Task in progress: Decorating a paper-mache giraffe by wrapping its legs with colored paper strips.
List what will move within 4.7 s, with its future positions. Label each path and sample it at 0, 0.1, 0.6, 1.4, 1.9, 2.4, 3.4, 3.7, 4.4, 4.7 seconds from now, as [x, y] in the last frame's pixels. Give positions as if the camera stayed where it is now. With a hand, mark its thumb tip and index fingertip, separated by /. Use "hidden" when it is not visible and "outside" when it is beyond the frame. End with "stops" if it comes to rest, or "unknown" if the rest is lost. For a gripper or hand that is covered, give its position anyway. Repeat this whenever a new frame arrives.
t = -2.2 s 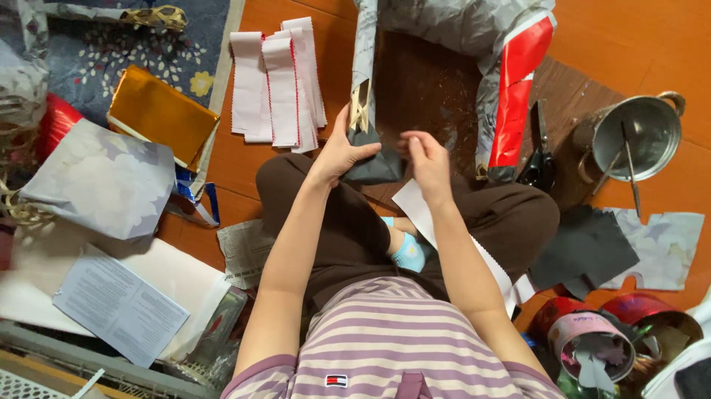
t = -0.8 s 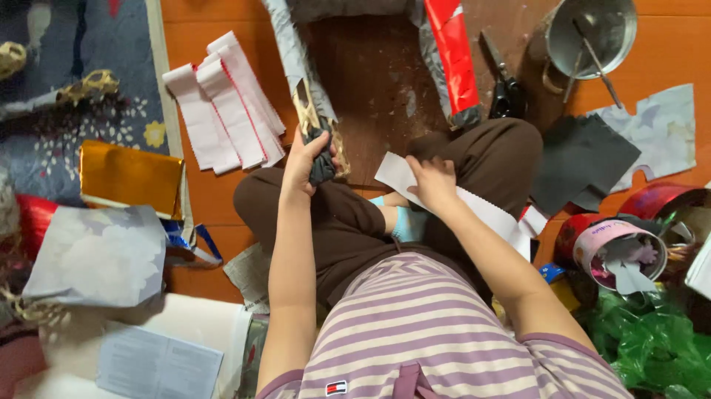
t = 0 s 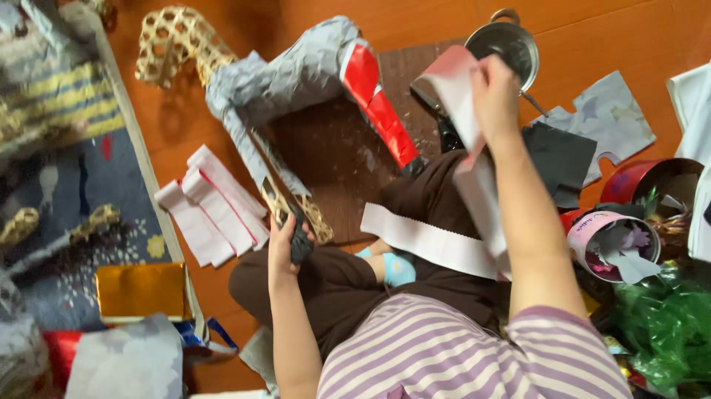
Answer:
paper-mache giraffe with woven bamboo head: [283, 84] [282, 78] [291, 81] [265, 98] [267, 97] [267, 97] [267, 92] [268, 92] [281, 89] [271, 90]
black paper hoof covering: [299, 242] [301, 242] [302, 240] [282, 256] [296, 260] stops
long red paper strip with white backing: [467, 127] [502, 94] [526, 132] [333, 192] [316, 199] [326, 196] [331, 187] [345, 194] [351, 196] [352, 192]
left hand: [291, 215]/[288, 210] [291, 214]/[289, 211] [298, 218]/[292, 211] [238, 231]/[259, 210] [260, 241]/[266, 239] [261, 243]/[272, 246] [302, 235]/[270, 219] [285, 230]/[272, 213] [242, 306]/[249, 300] [258, 304]/[268, 290]
right hand: [474, 69]/[476, 71] [495, 38]/[498, 42] [466, 76]/[460, 78] [283, 244]/[261, 240] [308, 252]/[298, 246] [316, 216]/[317, 212] [291, 225]/[289, 219] [265, 216]/[284, 227] [272, 217]/[275, 218] [270, 217]/[275, 221]

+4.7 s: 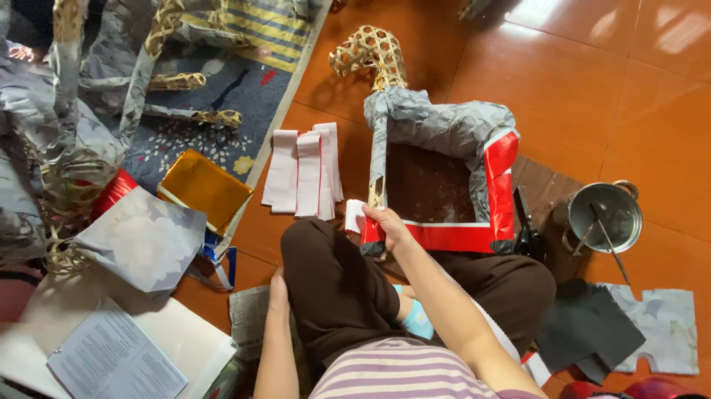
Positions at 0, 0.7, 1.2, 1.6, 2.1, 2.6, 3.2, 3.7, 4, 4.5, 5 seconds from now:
paper-mache giraffe with woven bamboo head: [441, 126] [446, 135] [450, 129] [459, 126] [444, 122] [448, 125] [455, 130] [454, 132] [447, 132] [447, 129] [449, 127]
long red paper strip with white backing: [439, 236] [456, 247] [454, 238] [331, 157] [435, 195] [418, 208] [362, 171] [410, 192] [401, 199] [427, 216] [353, 163]
left hand: [283, 261]/[297, 257] [297, 255]/[308, 246] [379, 231]/[383, 230] [352, 167]/[344, 164] [388, 207]/[379, 202] [390, 216]/[379, 204] [361, 171]/[334, 147] [394, 199]/[371, 172] [388, 209]/[364, 185] [386, 209]/[368, 180] [351, 148]/[327, 126]
right hand: [364, 205]/[364, 211] [377, 206]/[371, 208] [378, 203]/[370, 200] [378, 209]/[390, 192] [394, 202]/[388, 206] [386, 199]/[381, 204] [373, 198]/[381, 194] [397, 201]/[392, 205] [436, 197]/[431, 196] [374, 183]/[375, 190] [369, 180]/[384, 165]

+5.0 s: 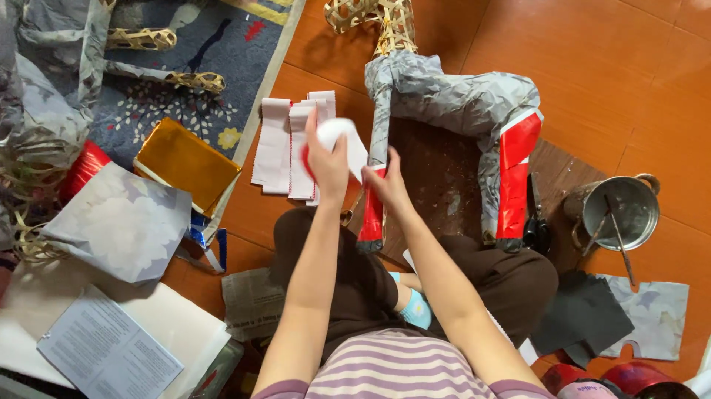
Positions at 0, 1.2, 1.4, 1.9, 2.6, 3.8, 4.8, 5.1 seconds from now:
paper-mache giraffe with woven bamboo head: [455, 102] [461, 95] [467, 108] [476, 108] [480, 106] [469, 116] [462, 112] [462, 110]
long red paper strip with white backing: [347, 150] [356, 166] [368, 161] [421, 135] [395, 183] [386, 198] [389, 192] [394, 194]
thin glue brush: [595, 234] [595, 234] [595, 234] [595, 234] hidden [626, 241] [429, 167] [399, 156]
left hand: [343, 135]/[315, 109] [402, 182]/[370, 138] [371, 140]/[347, 115] [408, 143]/[375, 120] [399, 147]/[371, 120] [402, 144]/[405, 127] [377, 132]/[379, 115] [382, 143]/[384, 117]
right hand: [365, 168]/[381, 148] [371, 140]/[370, 141] [381, 146]/[401, 130] [412, 145]/[405, 148] [397, 127]/[387, 130] [598, 260]/[606, 253] [448, 205]/[446, 186] [428, 191]/[421, 172]

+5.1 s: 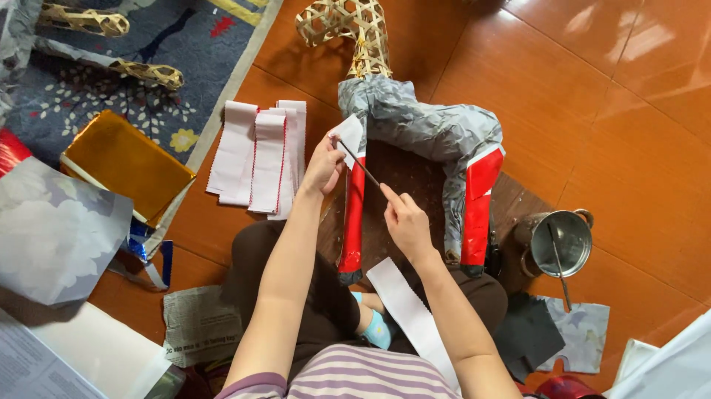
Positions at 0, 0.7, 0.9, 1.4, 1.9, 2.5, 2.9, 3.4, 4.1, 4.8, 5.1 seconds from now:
paper-mache giraffe with woven bamboo head: [422, 127] [419, 126] [417, 125] [408, 125] [407, 126] [407, 118] [413, 119] [414, 122] [425, 124] [428, 97] [379, 36]
black paper hoof covering: [349, 277] [349, 277] [349, 277] [349, 277] [349, 277] [349, 277] [349, 277] [349, 277] [368, 282] [390, 197] [452, 227]
long red paper strip with white backing: [354, 205] [352, 203] [349, 202] [346, 204] [345, 204] [348, 196] [352, 201] [355, 207] [365, 205] [381, 142] [424, 141]
thin glue brush: [362, 167] [385, 154] [415, 159] [562, 262] [565, 280] stops
left hand: [345, 154]/[347, 128] [342, 155]/[346, 125] [340, 155]/[343, 124] [345, 132]/[359, 133] [336, 126]/[365, 141] [359, 144]/[342, 134] [364, 150]/[348, 143] [369, 174]/[337, 140] [360, 127]/[380, 124] [374, 200]/[365, 189] [341, 203]/[347, 180]
right hand: [389, 203]/[384, 184] [409, 190]/[400, 171] [419, 177]/[413, 161] [561, 280]/[569, 270] [351, 157]/[353, 154] [364, 147]/[364, 144] [381, 155]/[397, 147] [346, 131]/[344, 141] [365, 229]/[358, 228] [386, 161]/[370, 163] [452, 183]/[408, 162]

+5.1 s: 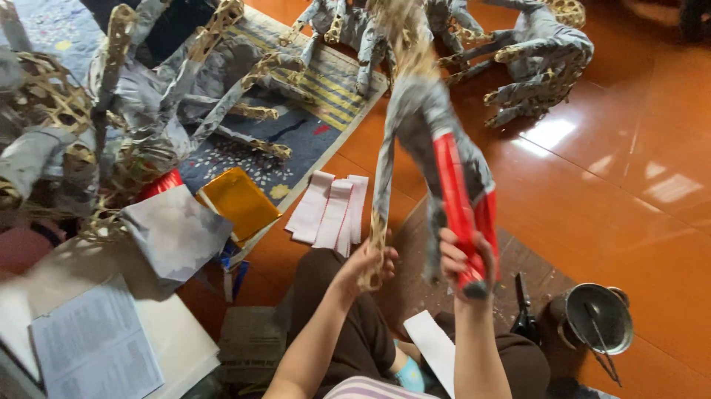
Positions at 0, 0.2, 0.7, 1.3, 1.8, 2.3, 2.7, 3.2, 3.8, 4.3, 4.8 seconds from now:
paper-mache giraffe with woven bamboo head: [433, 139] [441, 104] [371, 175] [378, 172] stops
black paper hoof covering: [475, 289] [463, 303] [376, 309] stops
long red paper strip with white backing: [458, 205] [472, 222] [381, 297] [405, 268] stops
square black paper sheet: outside outside outside outside outside outside outside outside outside outside [503, 369]
left hand: [381, 248]/[389, 235] [369, 241]/[386, 228] [409, 261]/[403, 240] [373, 303]/[368, 307] outside outside outside [360, 377]/[358, 374] [420, 334]/[428, 307] [401, 289]/[414, 261] [378, 274]/[397, 255]
right hand: [477, 235]/[443, 215] [483, 265]/[458, 244] [465, 321]/[463, 327] [460, 359]/[454, 370] unknown

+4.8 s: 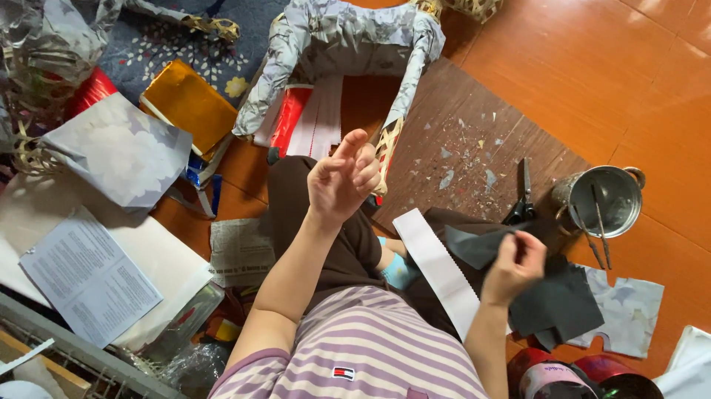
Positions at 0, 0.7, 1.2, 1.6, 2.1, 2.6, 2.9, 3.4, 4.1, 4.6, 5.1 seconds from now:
square black paper sheet: [489, 244] [428, 177] [421, 165] [447, 134] stops
left hand: [342, 163]/[362, 135] [348, 180]/[352, 134] [364, 185]/[370, 140] [379, 187]/[389, 146] [422, 224]/[436, 190] [438, 238]/[454, 206] [456, 256]/[463, 222] [451, 251]/[454, 220] [446, 247]/[452, 219] [443, 243]/[450, 216] [433, 237]/[441, 207]
right hand: [512, 236]/[516, 235] [454, 190]/[457, 179] [447, 182]/[449, 181] [527, 228]/[532, 229] [500, 291]/[500, 292] [506, 354]/[504, 356] [514, 298]/[518, 295] [464, 263]/[468, 256] [455, 258]/[461, 255] [454, 257]/[457, 253] [443, 245]/[444, 244]

